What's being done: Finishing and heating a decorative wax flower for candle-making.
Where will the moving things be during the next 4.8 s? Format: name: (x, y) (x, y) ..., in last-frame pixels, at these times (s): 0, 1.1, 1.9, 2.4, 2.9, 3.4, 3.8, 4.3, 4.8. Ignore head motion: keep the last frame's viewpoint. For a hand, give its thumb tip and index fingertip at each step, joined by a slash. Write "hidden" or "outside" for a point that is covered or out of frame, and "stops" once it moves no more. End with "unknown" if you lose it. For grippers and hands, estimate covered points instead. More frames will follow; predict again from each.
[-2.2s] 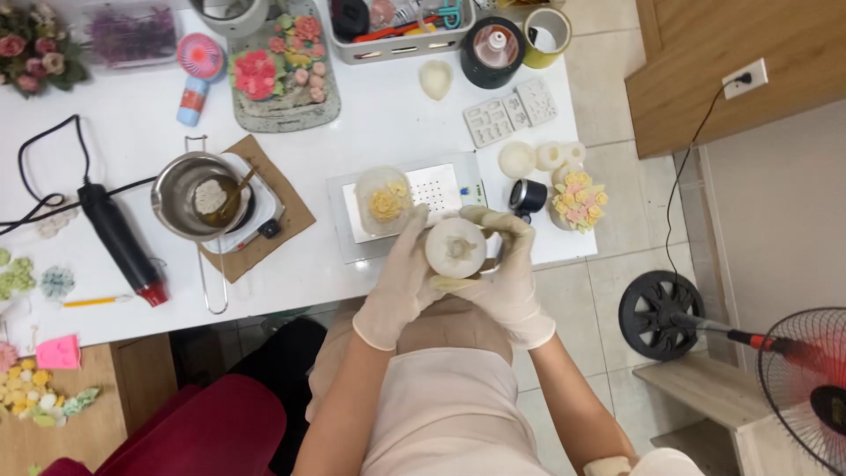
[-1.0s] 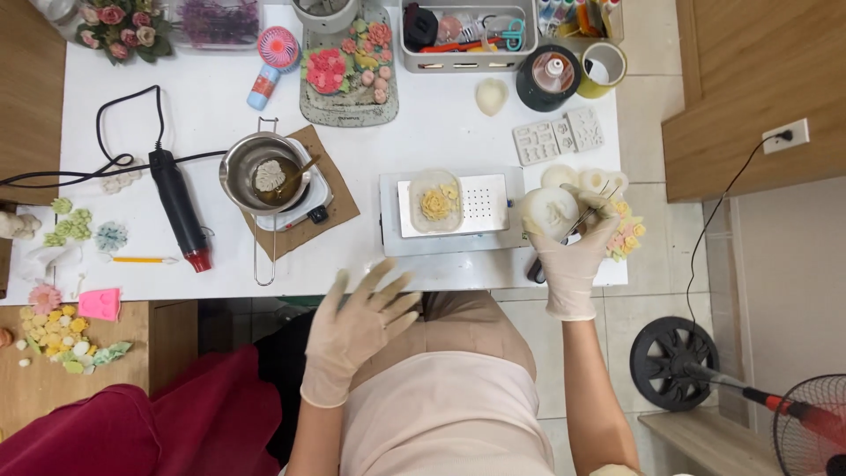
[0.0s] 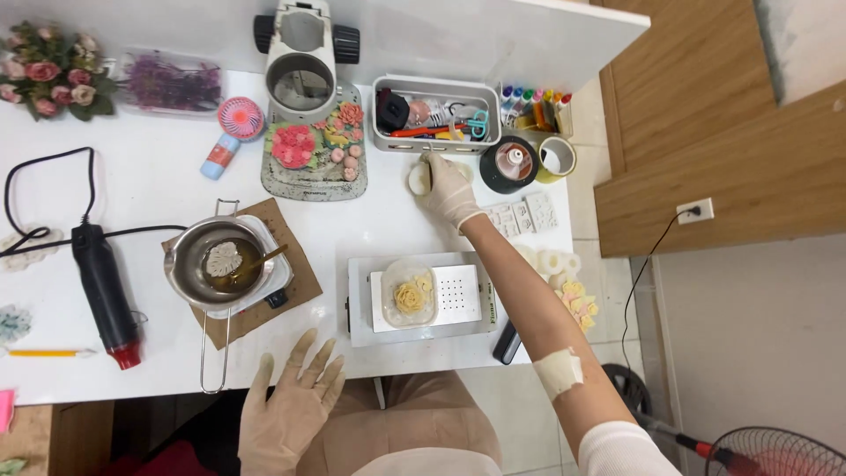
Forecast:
metal tweezers: hidden (573, 277) (506, 206) stops
round white silicone mold with petal pattern: (525, 258) (525, 258) (525, 258) (529, 254) (558, 258) outside (395, 445) (390, 456) (368, 473)
left hand: (266, 355)/(313, 337) (340, 347)/(386, 331) (313, 377)/(354, 355) (326, 364)/(370, 346) (324, 374)/(366, 352) (393, 380)/(410, 348) (354, 380)/(370, 352) (361, 375)/(375, 364) (349, 392)/(361, 370)
right hand: (417, 191)/(425, 157) (549, 293)/(550, 294) (518, 207)/(524, 205) (507, 259)/(528, 232) (528, 256)/(557, 219) (422, 426)/(463, 394) (428, 396)/(442, 328) (426, 385)/(423, 340) (427, 399)/(419, 343)

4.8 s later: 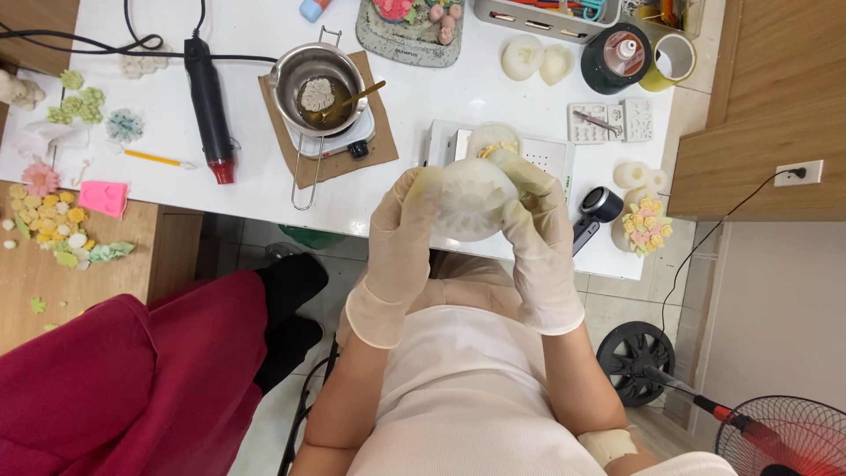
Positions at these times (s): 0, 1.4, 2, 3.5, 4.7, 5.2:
round white silicone mold with petal pattern: (469, 200) (615, 158) (510, 204) (567, 155) (554, 175) (551, 175)
yellow wax flower: (494, 160) (494, 160) (494, 160) (501, 144) (457, 224) (427, 227)
left hand: (429, 191)/(443, 179) (280, 174)/(318, 118) (430, 175)/(423, 157) (509, 166)/(505, 120) (458, 235)/(463, 218) (430, 232)/(437, 219)
right hand: (508, 204)/(507, 164) (617, 195)/(659, 175) (553, 198)/(529, 177) (597, 145)/(598, 126) (535, 190)/(582, 149) (531, 193)/(577, 148)

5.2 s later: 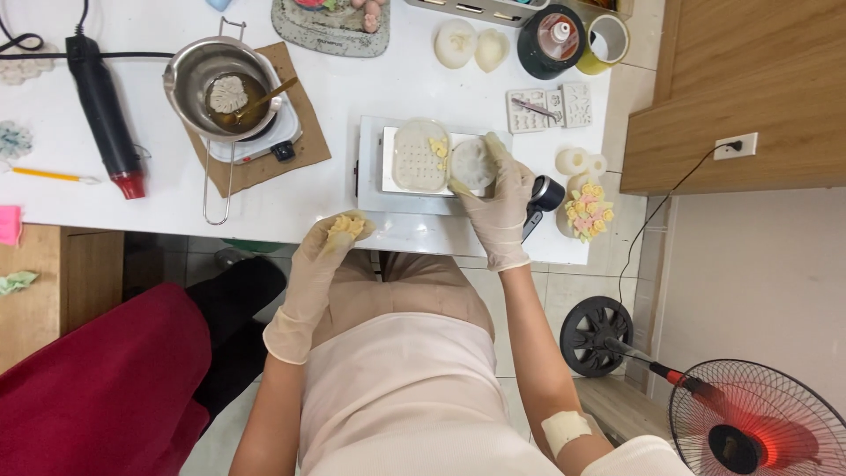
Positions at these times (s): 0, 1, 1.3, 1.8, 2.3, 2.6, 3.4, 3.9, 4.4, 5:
yellow wax flower: (348, 229) (341, 227) (348, 228) (343, 235) (329, 234) (332, 234) (353, 226) (375, 198) (395, 179) (412, 170)
left hand: (347, 234)/(357, 219) (346, 235)/(352, 217) (352, 235)/(355, 217) (348, 244)/(350, 222) (336, 245)/(339, 223) (337, 243)/(341, 221) (359, 236)/(355, 210) (390, 210)/(368, 176) (408, 194)/(387, 161) (420, 185)/(402, 150)
right hand: (454, 185)/(493, 136) (454, 185)/(479, 131) (448, 164)/(455, 137) (421, 155)/(434, 142) (475, 127)/(485, 126) (469, 160)/(477, 161) (478, 167)/(483, 174) (469, 185)/(478, 169) (465, 181)/(477, 173) (472, 180)/(477, 169)

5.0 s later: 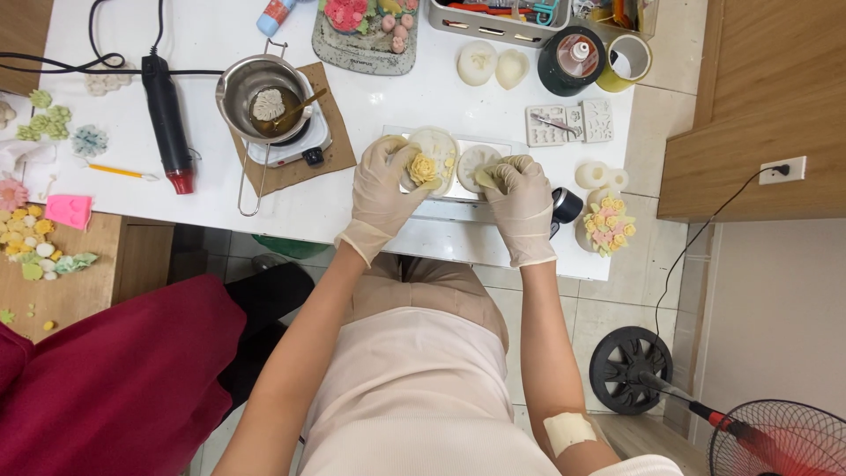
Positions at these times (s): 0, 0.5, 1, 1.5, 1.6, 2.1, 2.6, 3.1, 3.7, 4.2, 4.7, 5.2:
small yellow wax petals: (449, 163) (449, 163) (449, 163) (449, 163) (449, 163) (449, 163) (449, 163) (449, 163) (449, 163) (449, 163) (460, 168) (465, 170)
left hand: (432, 186)/(416, 151) (418, 209)/(386, 163) (392, 239)/(365, 199) (392, 236)/(367, 196) (391, 237)/(364, 197) (390, 238)/(366, 200) stops
right hand: (483, 183)/(488, 172) (490, 174)/(495, 169) (482, 183)/(496, 179) (478, 171)/(488, 168) (481, 171)/(491, 165) (487, 189)/(496, 177) (486, 183)/(493, 171) (488, 185)/(497, 172) (484, 184)/(487, 172) (482, 176)/(488, 163) (461, 181)/(467, 161) (464, 179)/(473, 168)

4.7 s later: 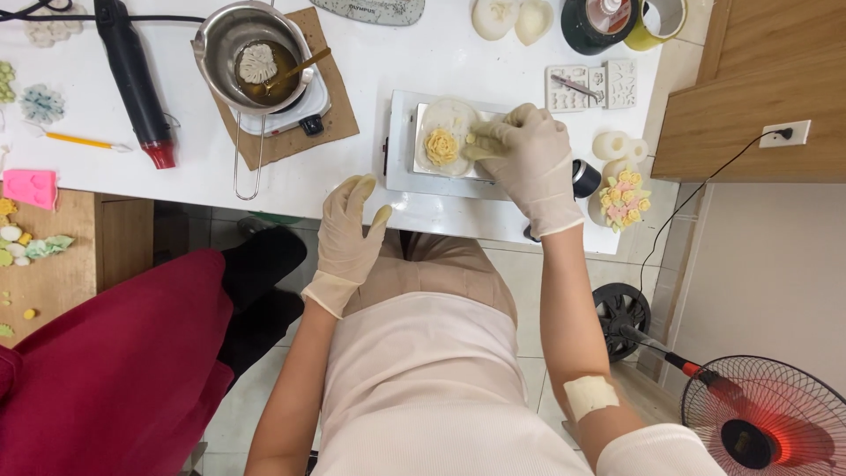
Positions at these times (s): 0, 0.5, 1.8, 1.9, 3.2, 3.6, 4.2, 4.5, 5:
small yellow wax petals: (471, 139) (473, 141) (517, 147) stops
right hand: (473, 154)/(480, 131) (473, 150)/(484, 139) (519, 143)/(529, 133) (519, 141)/(529, 131) (462, 160)/(470, 146) (476, 154)/(490, 145) (464, 162)/(470, 148) (460, 159)/(472, 143) (528, 137)/(535, 127)

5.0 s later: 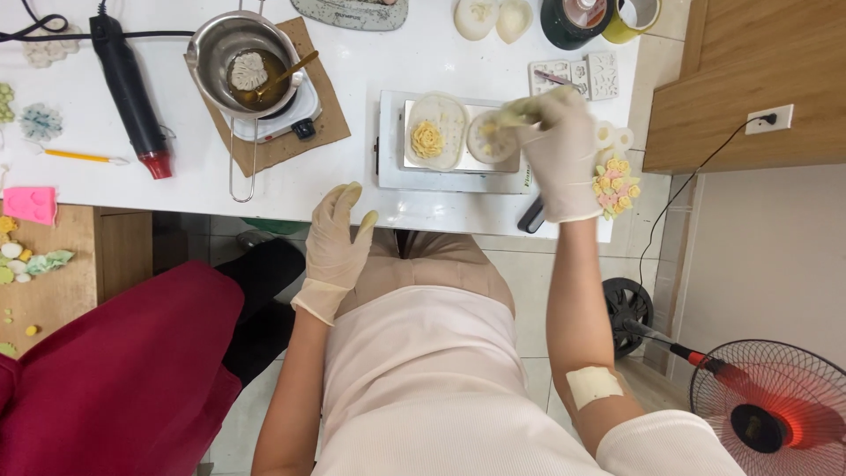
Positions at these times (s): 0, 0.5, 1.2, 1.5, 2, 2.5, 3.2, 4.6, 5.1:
right hand: (507, 130)/(513, 120) (494, 161)/(503, 142) (500, 133)/(496, 128) (434, 126)/(441, 108) (435, 123)/(441, 112) (525, 109)/(533, 100) (505, 139)/(517, 127) (526, 133)/(530, 124) (516, 145)/(519, 130)

